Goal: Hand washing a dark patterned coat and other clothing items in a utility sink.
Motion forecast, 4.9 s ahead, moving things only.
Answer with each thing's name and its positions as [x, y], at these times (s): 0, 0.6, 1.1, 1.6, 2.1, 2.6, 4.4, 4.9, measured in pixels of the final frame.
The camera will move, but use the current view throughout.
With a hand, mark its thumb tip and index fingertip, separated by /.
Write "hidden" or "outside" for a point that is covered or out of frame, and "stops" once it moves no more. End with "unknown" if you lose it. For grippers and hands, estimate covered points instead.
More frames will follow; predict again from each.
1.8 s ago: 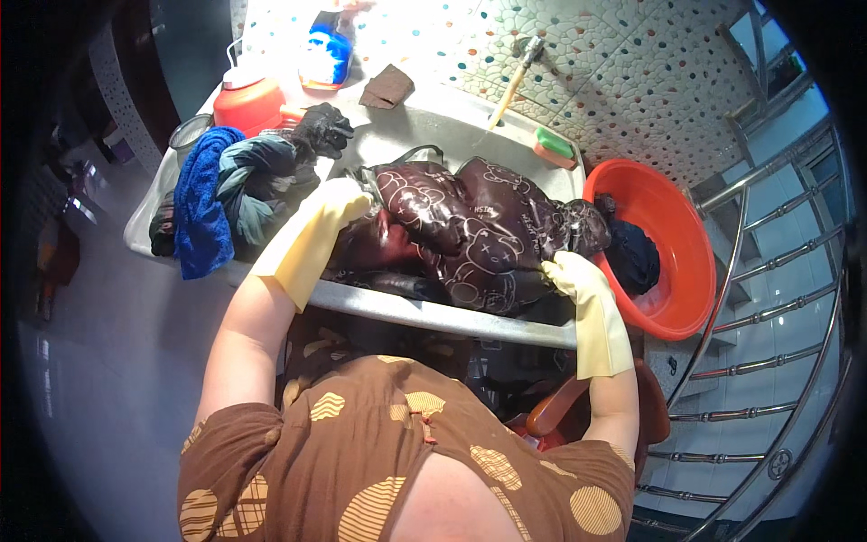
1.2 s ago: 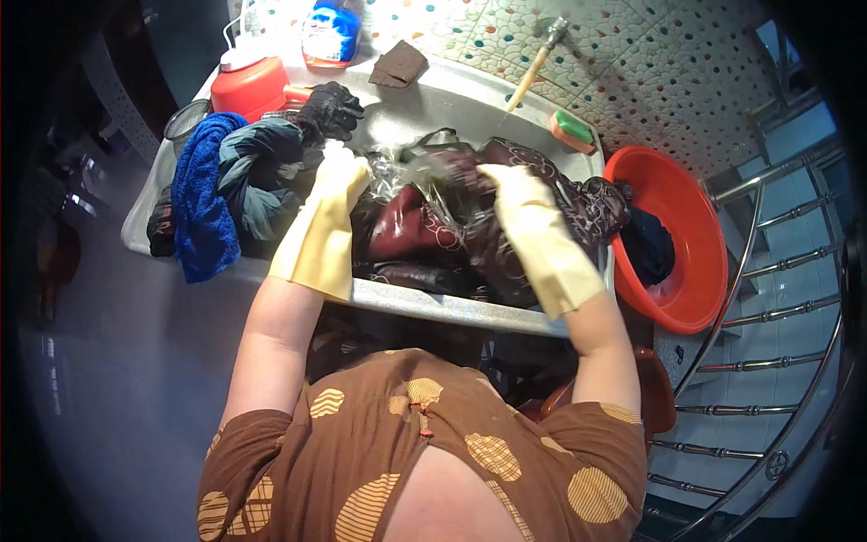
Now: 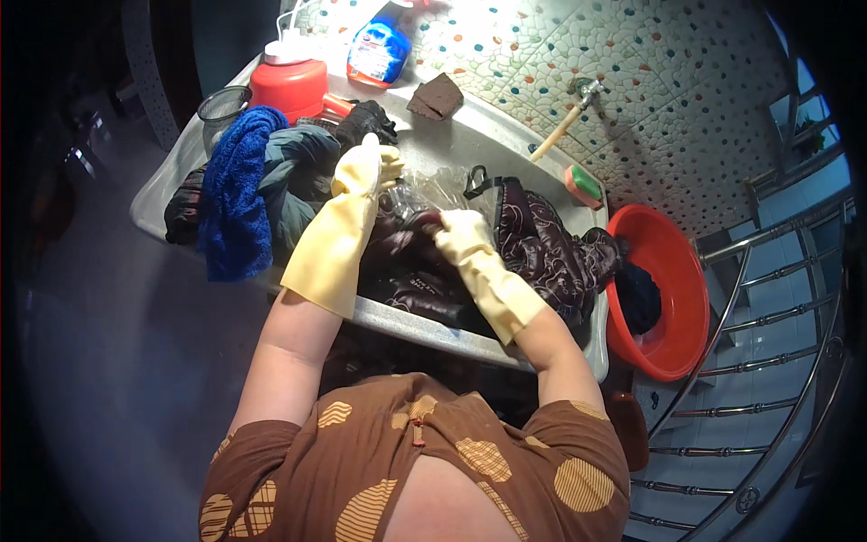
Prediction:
dark maroon patterned coat with clear plastic panel: [481, 251] [496, 236] [486, 254] [481, 255] [504, 245] [485, 247] [462, 252] [460, 251]
left hand: [367, 136]/[397, 154] [396, 175]/[385, 180] [419, 219]/[408, 217] [442, 223]/[432, 216] [486, 162]/[501, 152] [420, 285]/[426, 289] [446, 270]/[466, 252] [406, 232]/[383, 201]
right hand: [423, 234]/[435, 225] [613, 159]/[608, 166] [591, 206]/[593, 211] [582, 209]/[577, 201] [456, 328]/[454, 305] [478, 221]/[483, 228] [431, 239]/[464, 201] [529, 205]/[528, 205]

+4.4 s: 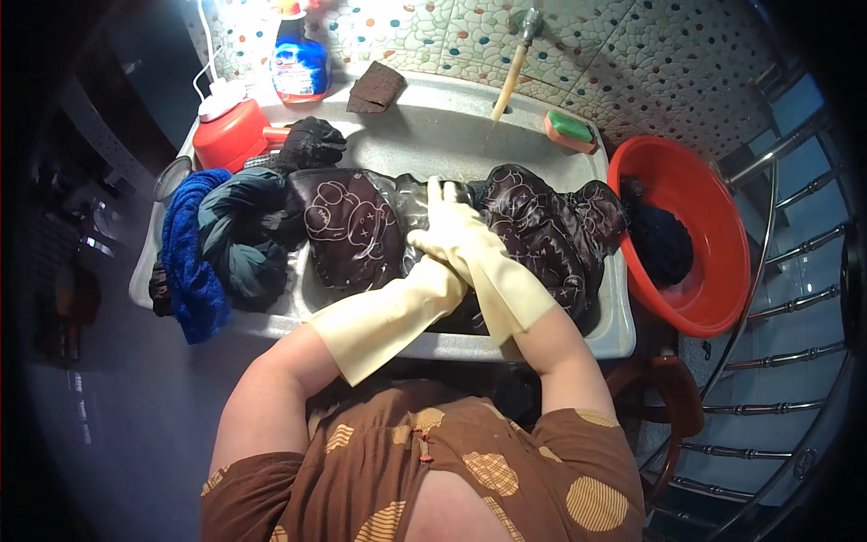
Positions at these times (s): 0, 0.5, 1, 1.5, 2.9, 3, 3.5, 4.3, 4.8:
dark maroon patterned coat with clear plastic panel: [454, 241] [446, 242] [474, 237] [498, 248] [470, 256] [473, 256] [471, 217] [471, 248] [462, 250]
left hand: [445, 263]/[462, 239] [385, 237]/[354, 212] [424, 238]/[395, 222] [422, 209]/[404, 192] [446, 259]/[437, 206] [448, 266]/[442, 216] [390, 142]/[391, 143] [379, 205]/[354, 204] [376, 200]/[374, 209]
right hand: [413, 237]/[442, 187] [512, 173]/[511, 174] [505, 123]/[507, 135] [392, 250]/[395, 236] [506, 169]/[510, 162] [519, 174]/[546, 166] [572, 130]/[568, 129] [452, 271]/[465, 233] [459, 277]/[465, 233]

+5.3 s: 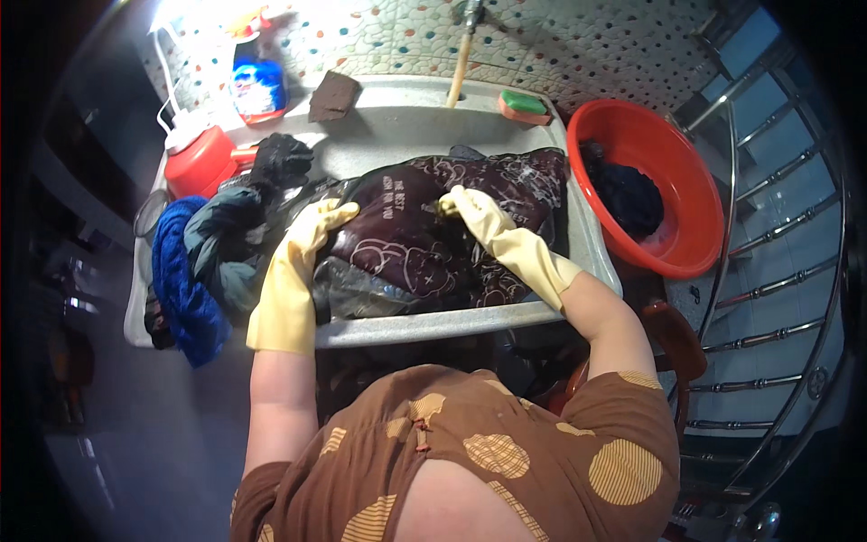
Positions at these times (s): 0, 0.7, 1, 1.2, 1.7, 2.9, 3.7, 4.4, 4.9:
dark maroon patterned coat with clear plastic panel: [427, 237] [413, 239] [436, 195] [443, 176] [474, 179] [496, 210] [467, 236] [458, 214] [461, 230]
left hand: [355, 210]/[360, 210] [432, 113]/[441, 108] [368, 96]/[394, 69] [374, 96]/[360, 56] [465, 56]/[460, 62] [392, 153]/[388, 133] [547, 51]/[539, 62] [398, 145]/[379, 124] [411, 283]/[412, 260]
right hand: [450, 195]/[442, 204] [418, 171]/[437, 176] [501, 27]/[523, 34] [564, 20]/[569, 29] [573, 31]/[559, 30] [646, 104]/[638, 86] [497, 125]/[488, 89] [563, 177]/[563, 157] [558, 212]/[560, 185]

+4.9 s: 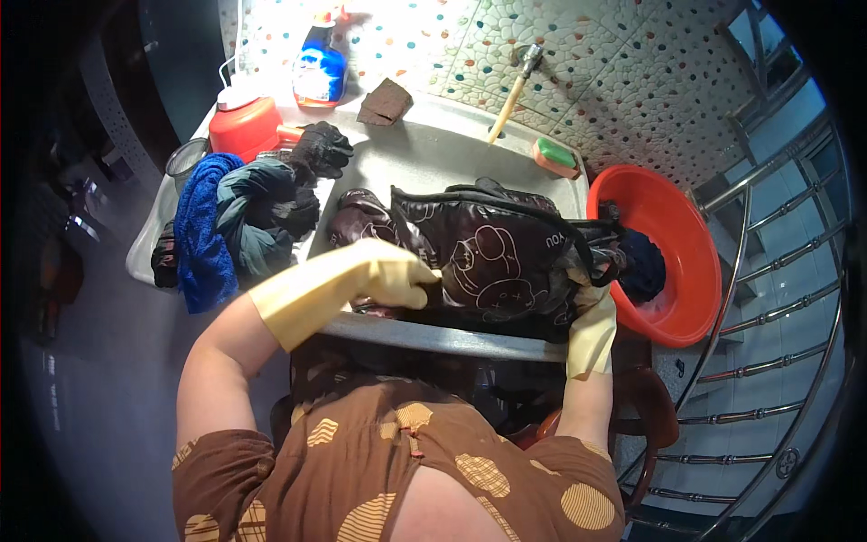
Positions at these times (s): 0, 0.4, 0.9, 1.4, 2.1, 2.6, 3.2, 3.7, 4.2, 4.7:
dark maroon patterned coat with clear plastic panel: [474, 257] [483, 261] [483, 242] [460, 233] [457, 192] [470, 203] [461, 184] [446, 161] [466, 243] [443, 252]
left hand: [417, 294]/[422, 273] [457, 226]/[469, 198] [563, 172]/[570, 131] [546, 271]/[545, 227] [386, 149]/[365, 143] [388, 245]/[374, 178] [365, 245]/[351, 175] [371, 183]/[350, 143] [425, 256]/[402, 191] [404, 300]/[405, 222]
right hand: [568, 262]/[576, 237] [578, 256]/[582, 235] [567, 197]/[576, 156] [525, 227]/[536, 209] [553, 160]/[579, 137] [555, 167]/[569, 141] [535, 81]/[520, 65] [574, 105]/[540, 84] [572, 189]/[582, 201] unknown

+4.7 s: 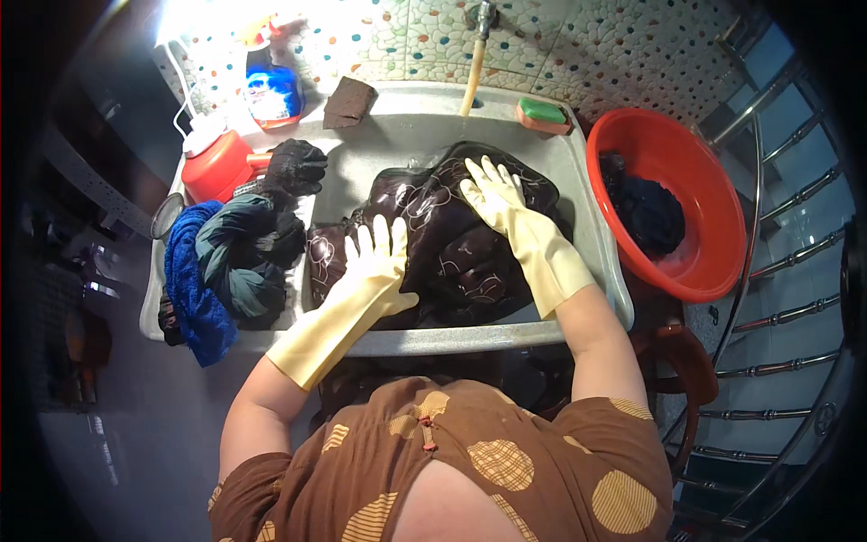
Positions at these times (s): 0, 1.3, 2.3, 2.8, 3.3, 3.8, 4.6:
dark maroon patterned coat with clear plastic panel: [440, 241] [453, 228] [450, 222] [414, 240] [447, 234] [442, 237] [438, 237]
green soap bar: [543, 111] [531, 107] [532, 101] [461, 164] [422, 164] [490, 159] [523, 153]
left hand: [410, 298]/[394, 219] [414, 264]/[389, 204] [414, 258]/[386, 208] [414, 258]/[402, 232] [375, 215]/[362, 222] [388, 252]/[389, 244] [364, 209]/[355, 219]

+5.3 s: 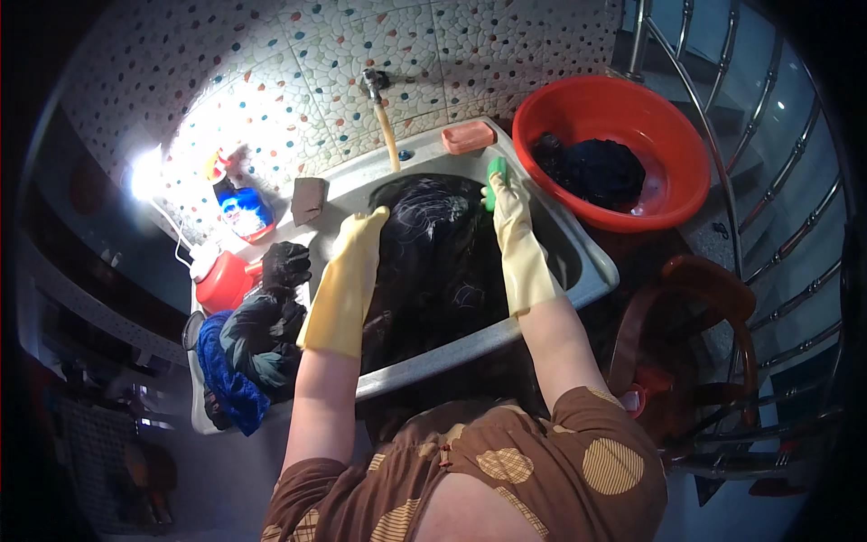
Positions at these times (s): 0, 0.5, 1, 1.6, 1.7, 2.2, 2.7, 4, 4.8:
dark maroon patterned coat with clear plastic panel: [431, 264] [409, 277] [408, 285] [423, 273] [413, 273] [423, 271] [415, 280] [431, 274] [399, 273]
green soap bar: [494, 179] [406, 190] [406, 203] [442, 200] [446, 203] [352, 245] [381, 212] [493, 197] [484, 187]
left hand: [393, 213]/[378, 227] [341, 288]/[334, 286] [300, 307]/[306, 307] [383, 263]/[366, 259] [354, 250]/[347, 249] [332, 280]/[334, 277] [408, 314]/[402, 307] [365, 250]/[338, 244] [293, 225]/[288, 235]
right hand: [497, 172]/[506, 161] [420, 195]/[413, 187] [410, 214]/[410, 197] [444, 208]/[452, 190] [446, 207]/[454, 189] [367, 253]/[362, 231] [391, 225]/[386, 214] [487, 187]/[485, 184] [480, 169]/[476, 167]

